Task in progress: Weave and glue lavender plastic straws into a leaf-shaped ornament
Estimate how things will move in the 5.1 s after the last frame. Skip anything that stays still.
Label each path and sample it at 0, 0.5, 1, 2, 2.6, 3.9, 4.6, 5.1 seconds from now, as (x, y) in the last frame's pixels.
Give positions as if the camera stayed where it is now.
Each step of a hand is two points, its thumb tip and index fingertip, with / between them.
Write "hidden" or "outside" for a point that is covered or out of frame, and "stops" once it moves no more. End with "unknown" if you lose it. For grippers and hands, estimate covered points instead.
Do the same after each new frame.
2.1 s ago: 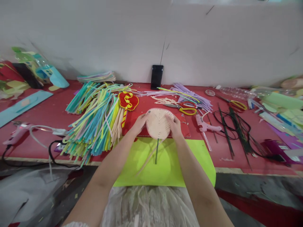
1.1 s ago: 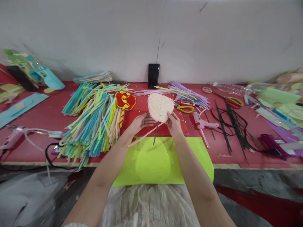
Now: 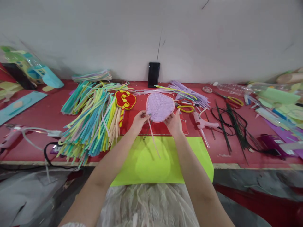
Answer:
lavender and pale pink woven leaf ornament: (160, 107) (160, 111) (156, 118) (155, 122) (154, 122) (154, 121) stops
pink hot glue gun: (201, 123) (201, 123) (201, 123) (201, 123) (201, 122) (170, 130) (168, 136) (171, 134)
left hand: (152, 115)/(149, 114) (144, 110)/(148, 114) (145, 114)/(146, 121) (144, 116)/(147, 115) (134, 111)/(136, 110) (148, 130)/(151, 129) (150, 134)/(152, 131) (150, 132)/(153, 130)
right hand: (176, 109)/(167, 111) (167, 114)/(165, 113) (164, 116)/(168, 110) (185, 115)/(181, 112) (206, 126)/(200, 115) (175, 135)/(173, 132) (171, 140)/(169, 135) (171, 138)/(171, 135)

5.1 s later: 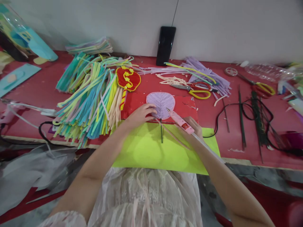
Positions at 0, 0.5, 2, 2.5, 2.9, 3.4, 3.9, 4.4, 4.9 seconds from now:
pink hot glue gun: (183, 124) hidden (174, 127) (175, 128) (176, 128) (177, 129) (176, 129) (177, 129) (188, 128)

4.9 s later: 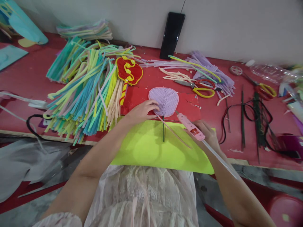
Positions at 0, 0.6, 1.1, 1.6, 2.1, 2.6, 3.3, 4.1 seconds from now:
pink hot glue gun: (192, 128) (212, 112) (214, 117) stops
right hand: (188, 130)/(190, 127) (213, 118)/(215, 114) (169, 127)/(170, 127) (172, 122)/(169, 122) (175, 119)/(170, 118) (171, 118)/(169, 118) (167, 116)/(166, 115) (166, 115)/(166, 115)

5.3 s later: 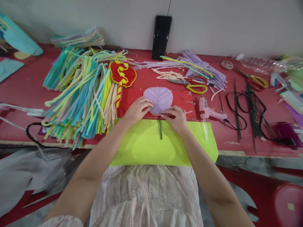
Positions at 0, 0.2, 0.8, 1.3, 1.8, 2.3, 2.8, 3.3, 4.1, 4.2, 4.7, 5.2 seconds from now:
left hand: (150, 108)/(153, 108) (144, 101)/(147, 101) (140, 99)/(143, 98) (143, 103)/(145, 93) (148, 108)/(151, 98) (154, 108)/(156, 95) (156, 112)/(159, 100) (158, 98)/(160, 94) (157, 97)/(159, 93) (158, 97)/(159, 93) (159, 96)/(161, 93) (159, 97)/(168, 93)

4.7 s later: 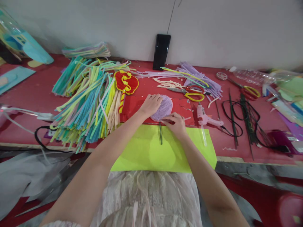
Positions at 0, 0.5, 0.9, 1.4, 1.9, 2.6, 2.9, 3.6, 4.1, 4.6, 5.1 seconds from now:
left hand: (159, 103)/(162, 100) (160, 104)/(168, 101) (161, 104)/(168, 101) (161, 104)/(168, 98) (156, 97)/(162, 86) (139, 106)/(144, 96) (141, 105)/(145, 95) (145, 107)/(150, 98) (143, 108)/(147, 96) (140, 105)/(146, 103) (139, 107)/(146, 108)

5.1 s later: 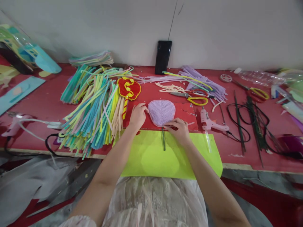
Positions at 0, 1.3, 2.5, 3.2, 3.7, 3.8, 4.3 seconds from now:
left hand: (142, 112)/(148, 113) (141, 111)/(148, 108) (141, 111)/(148, 110) (142, 111)/(147, 114) (150, 113)/(153, 105) stops

